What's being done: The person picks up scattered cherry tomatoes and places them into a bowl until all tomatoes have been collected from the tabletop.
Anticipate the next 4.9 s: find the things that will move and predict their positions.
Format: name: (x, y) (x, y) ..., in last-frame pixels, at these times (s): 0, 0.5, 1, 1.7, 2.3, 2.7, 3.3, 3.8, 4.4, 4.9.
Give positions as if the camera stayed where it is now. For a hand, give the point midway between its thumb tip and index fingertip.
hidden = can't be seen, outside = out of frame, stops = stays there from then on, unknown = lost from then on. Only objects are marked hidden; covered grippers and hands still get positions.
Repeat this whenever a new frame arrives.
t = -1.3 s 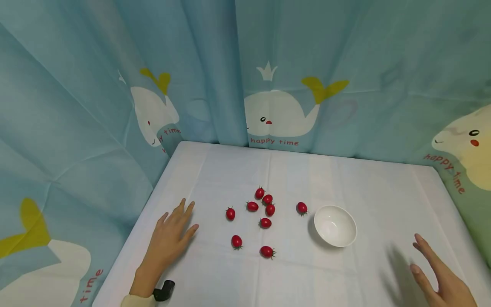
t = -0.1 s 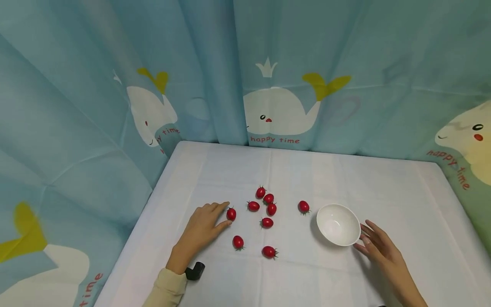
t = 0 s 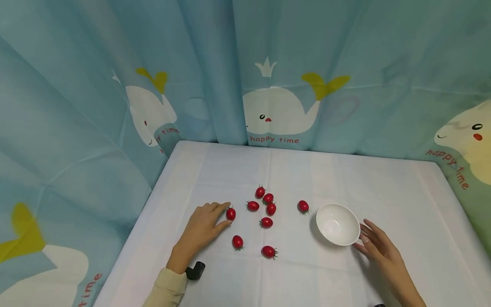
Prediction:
red cherry tomato: (231, 214) (231, 212) (232, 209) (260, 207) (291, 211) (313, 215) (340, 222) (342, 227) (344, 231) (341, 231)
left hand: (230, 215) (231, 214) (233, 211) (261, 209) (293, 214) (314, 218) (340, 225) (344, 228) stops
right hand: (365, 231) (358, 229) stops

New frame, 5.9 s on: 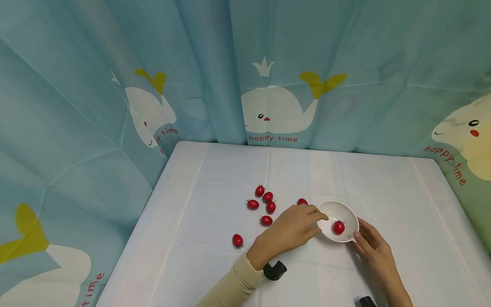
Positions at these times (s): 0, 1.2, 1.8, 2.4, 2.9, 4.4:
red cherry tomato: (268, 248) (268, 248) (269, 248) (275, 244) (287, 238) (319, 225)
left hand: (324, 226) (278, 246) (274, 252) (281, 249) (293, 243) (323, 230)

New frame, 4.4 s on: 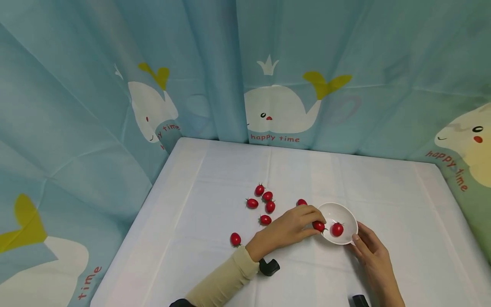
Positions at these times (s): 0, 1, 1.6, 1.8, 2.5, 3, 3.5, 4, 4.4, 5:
red cherry tomato: (318, 226) (333, 226) (334, 228) (334, 228) (336, 228) (331, 227) (325, 226) stops
left hand: (323, 231) (335, 228) (337, 227) (338, 226) (337, 224) (337, 225) (334, 222) (322, 209) (311, 205) (304, 206)

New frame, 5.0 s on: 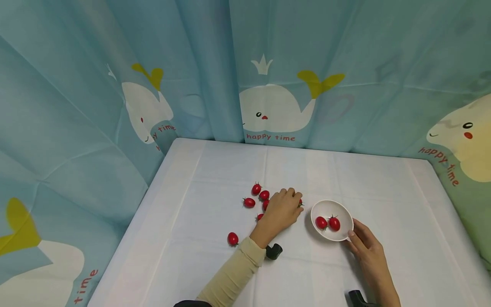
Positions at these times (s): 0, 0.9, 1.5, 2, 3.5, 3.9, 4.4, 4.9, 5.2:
red cherry tomato: (300, 203) (301, 205) (308, 207) (320, 210) (332, 220) (332, 221) (329, 219) (327, 217) (326, 216)
left hand: (301, 204) (303, 206) (314, 208) (324, 214) (332, 219) stops

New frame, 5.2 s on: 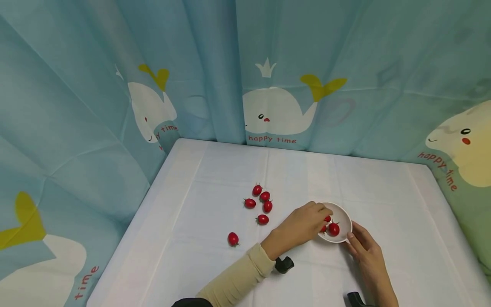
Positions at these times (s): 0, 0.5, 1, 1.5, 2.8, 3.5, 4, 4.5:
red cherry tomato: (233, 239) (233, 239) (233, 239) hidden (233, 238) (249, 227) (266, 218) (287, 210)
left hand: (330, 219) (316, 219) (288, 220) (262, 226) (238, 242) (253, 230) (269, 220) (291, 212)

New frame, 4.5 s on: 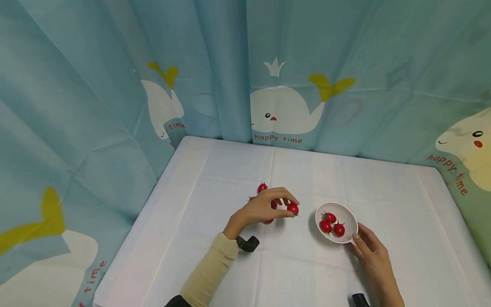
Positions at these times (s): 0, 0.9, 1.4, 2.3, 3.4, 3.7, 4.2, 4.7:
red cherry tomato: (292, 209) (328, 217) (337, 225) (335, 231) stops
left hand: (296, 211) (331, 221) (340, 230) (339, 237) (341, 232) (338, 226) (322, 221) (303, 220)

